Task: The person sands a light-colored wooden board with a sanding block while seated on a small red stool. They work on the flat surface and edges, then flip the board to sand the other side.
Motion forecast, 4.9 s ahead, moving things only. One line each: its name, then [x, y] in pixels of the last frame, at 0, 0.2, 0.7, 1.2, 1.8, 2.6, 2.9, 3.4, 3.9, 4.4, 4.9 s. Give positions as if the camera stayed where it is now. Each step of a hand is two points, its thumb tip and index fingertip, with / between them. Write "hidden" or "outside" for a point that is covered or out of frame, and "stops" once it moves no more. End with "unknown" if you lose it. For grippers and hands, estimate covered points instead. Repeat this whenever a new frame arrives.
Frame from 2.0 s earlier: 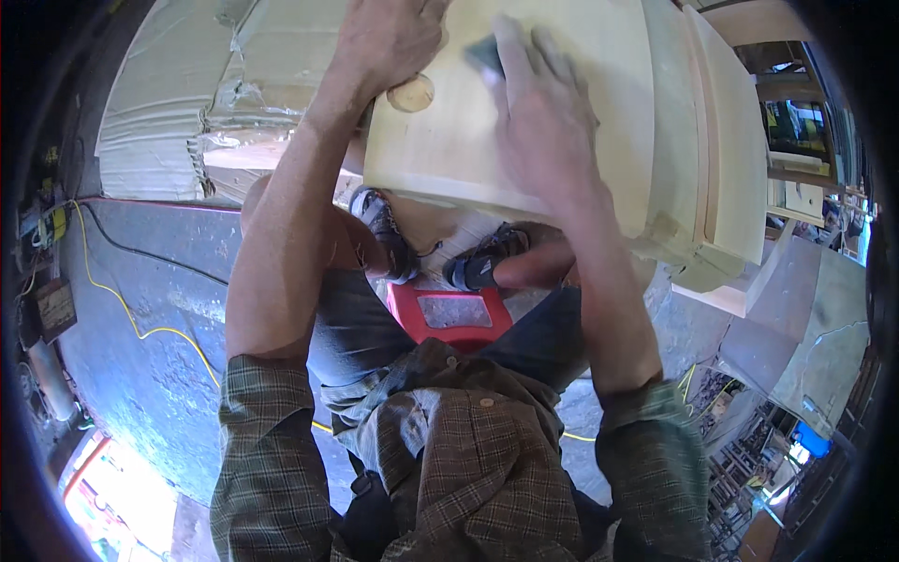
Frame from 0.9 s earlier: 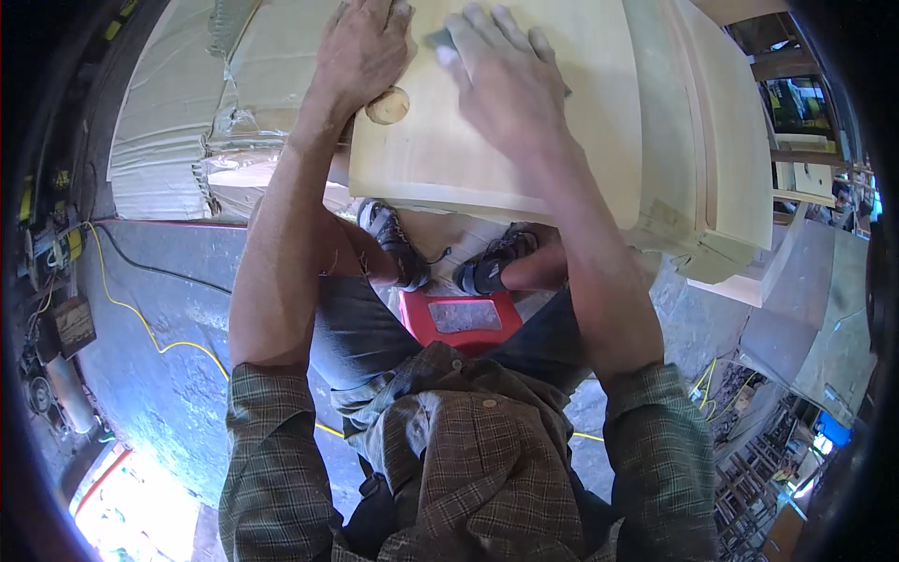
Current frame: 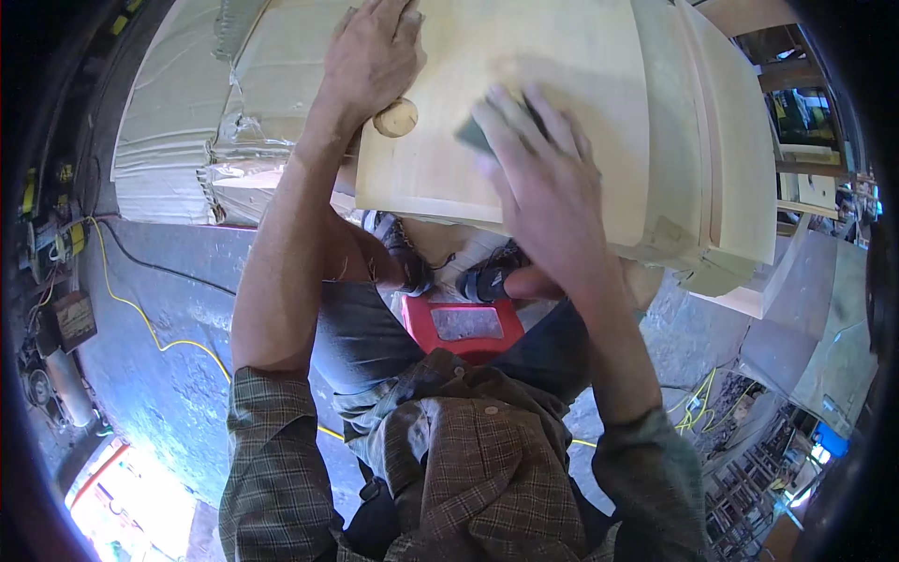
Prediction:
dark green sanding block: [511, 132] [525, 90] [530, 97] [563, 132] [580, 113] [565, 112] [561, 131] [544, 80] [558, 115] [547, 77] [638, 149]
right hand: [479, 139]/[482, 97] [490, 118]/[496, 77] [500, 112]/[501, 69] [541, 132]/[539, 95] [549, 133]/[544, 90] [551, 111]/[530, 69] [534, 140]/[518, 99] [530, 127]/[506, 79] [548, 129]/[525, 83] [529, 86]/[517, 52] [627, 150]/[597, 115]

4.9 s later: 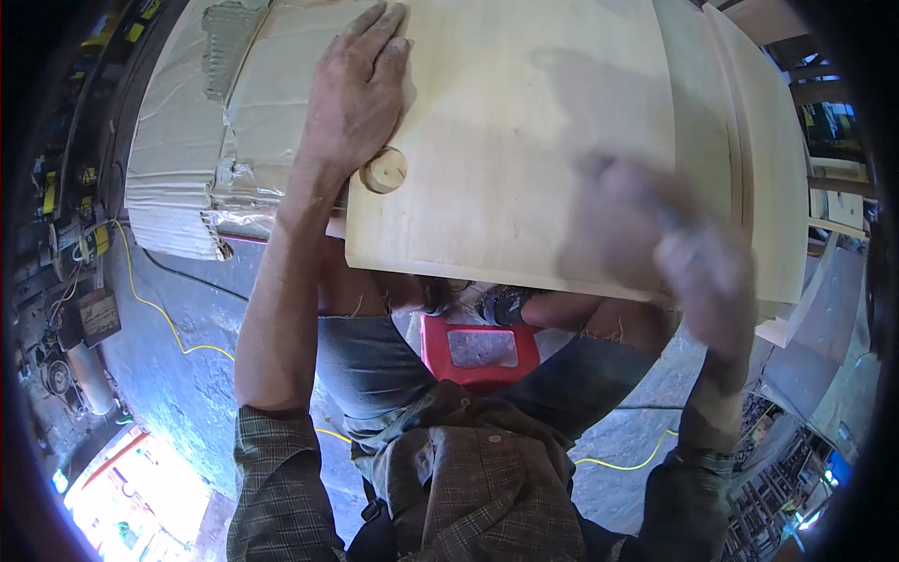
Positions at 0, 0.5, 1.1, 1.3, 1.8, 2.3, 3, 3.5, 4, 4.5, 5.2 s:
dark green sanding block: [660, 218] [537, 207] [580, 224] [579, 90] [562, 255] [580, 272] [705, 125] [669, 54] [661, 39] [647, 18] [640, 20]
left hand: [403, 40]/[398, 11] [397, 42]/[394, 13] [399, 41]/[395, 10] [407, 37]/[402, 9] [398, 43]/[394, 16] [396, 44]/[395, 17] [408, 40]/[406, 13] outside outside outside outside
right hand: [647, 220]/[615, 171] [520, 195]/[506, 168] [570, 224]/[545, 178] [564, 129]/[546, 94] [547, 263]/[519, 231] [563, 273]/[542, 234] [681, 150]/[663, 111] [650, 60]/[644, 30] [649, 43]/[639, 29] [642, 24]/[631, 3] [636, 26]/outside

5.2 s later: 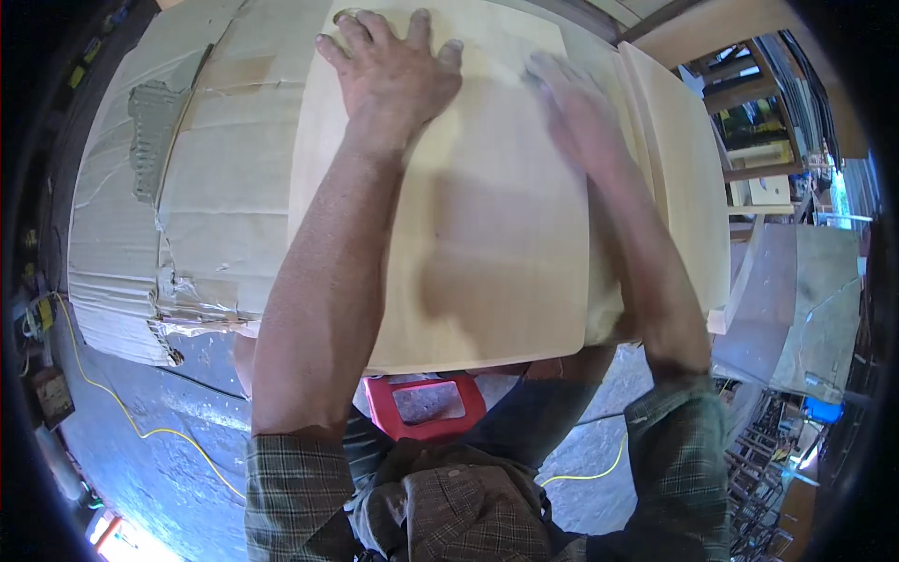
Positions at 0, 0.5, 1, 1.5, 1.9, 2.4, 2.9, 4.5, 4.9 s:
dark green sanding block: [558, 79] [561, 99] [559, 58] [581, 53] [580, 85] [577, 88] [589, 54] [593, 54] [602, 67]
right hand: [553, 86]/[537, 59] [554, 104]/[539, 71] [551, 78]/[540, 51] [582, 60]/[571, 41] [583, 103]/[550, 71] [575, 96]/[543, 64] [573, 73]/[547, 45] [584, 76]/[559, 49] [582, 80]/[557, 56]

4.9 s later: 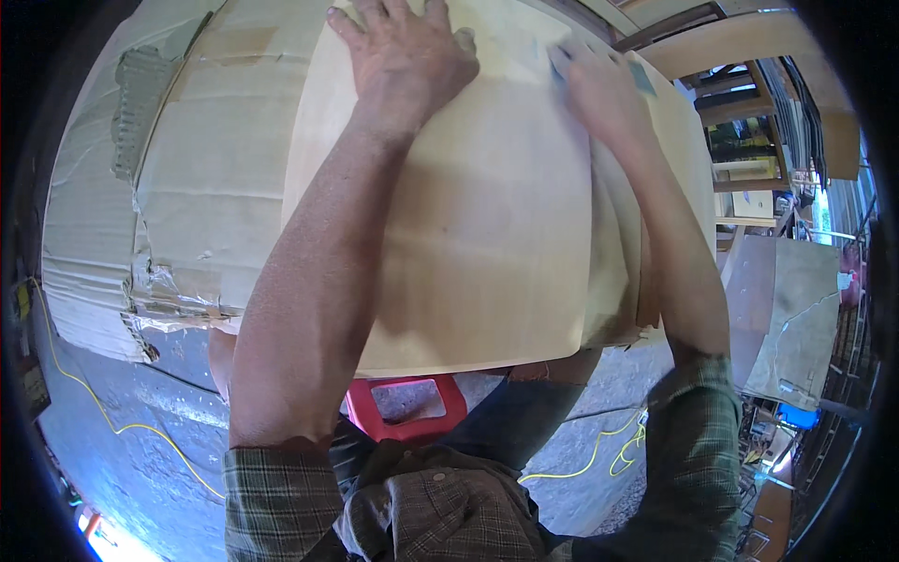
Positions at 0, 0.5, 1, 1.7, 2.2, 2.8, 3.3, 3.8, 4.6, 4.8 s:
dark green sanding block: [601, 69] [597, 59] [578, 73] [565, 93] [571, 59] [549, 45] [548, 82] [541, 44] [533, 84] [541, 43]
left hand: [459, 31]/outside [463, 31]/outside [459, 29]/outside [454, 31]/outside [450, 29]/outside [457, 31]/[423, 0] [455, 30]/outside [439, 26]/[415, 0] stops
right hand: [580, 81]/[557, 54] [569, 66]/[559, 50] [544, 83]/[536, 65] [547, 98]/[530, 71] [537, 72]/[518, 45] [538, 62]/[515, 31] [512, 80]/[498, 53] [520, 66]/[507, 38] [519, 89]/[495, 56] [525, 70]/[500, 35]

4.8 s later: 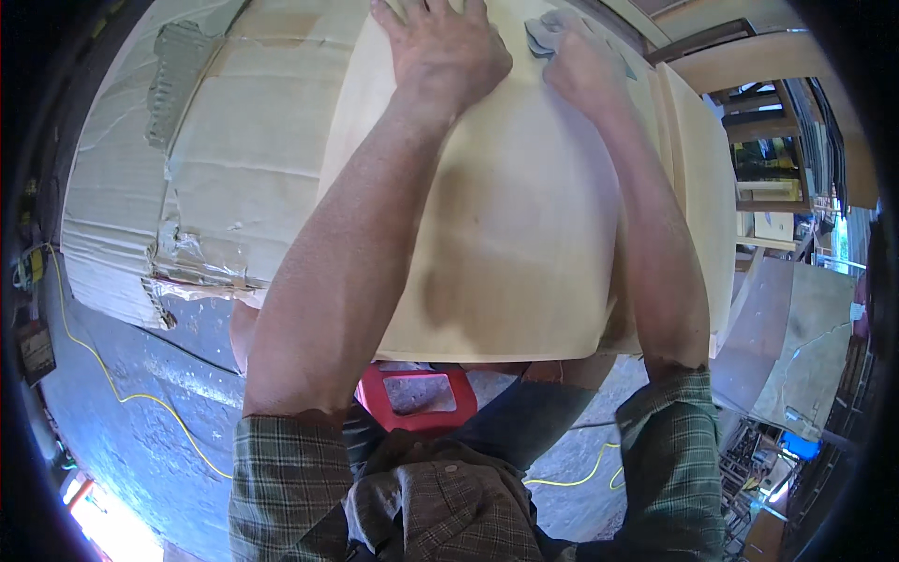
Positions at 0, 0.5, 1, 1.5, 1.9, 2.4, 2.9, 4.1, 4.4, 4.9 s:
dark green sanding block: [576, 49] [576, 52] [597, 77] [582, 74] [602, 72] [617, 50] [612, 50] [610, 111] [599, 82] [594, 84]
right hand: [559, 74]/[537, 38] [558, 70]/[537, 38] [568, 81]/[552, 53] [551, 83]/[532, 51] [583, 68]/[568, 45] [604, 55]/[598, 41] [597, 57]/[587, 31] [612, 127]/[583, 83] [595, 103]/[564, 70] [577, 101]/[557, 67]

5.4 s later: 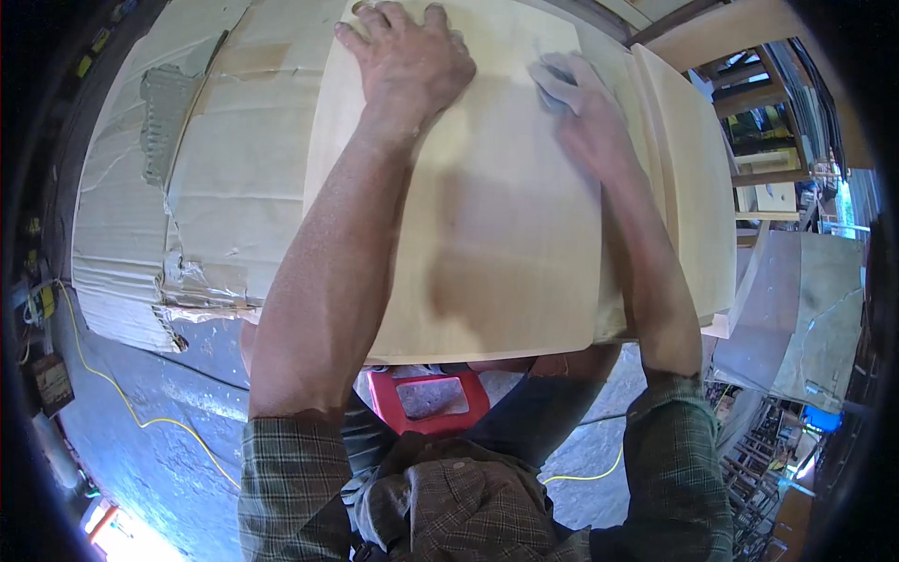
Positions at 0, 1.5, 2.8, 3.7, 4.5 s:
dark green sanding block: [570, 87] [574, 52] [559, 41] [552, 47] [576, 66]
right hand: [554, 97]/[529, 66] [561, 68]/[550, 48] [550, 57]/[528, 30] [545, 56]/[528, 26] [562, 89]/[539, 56]

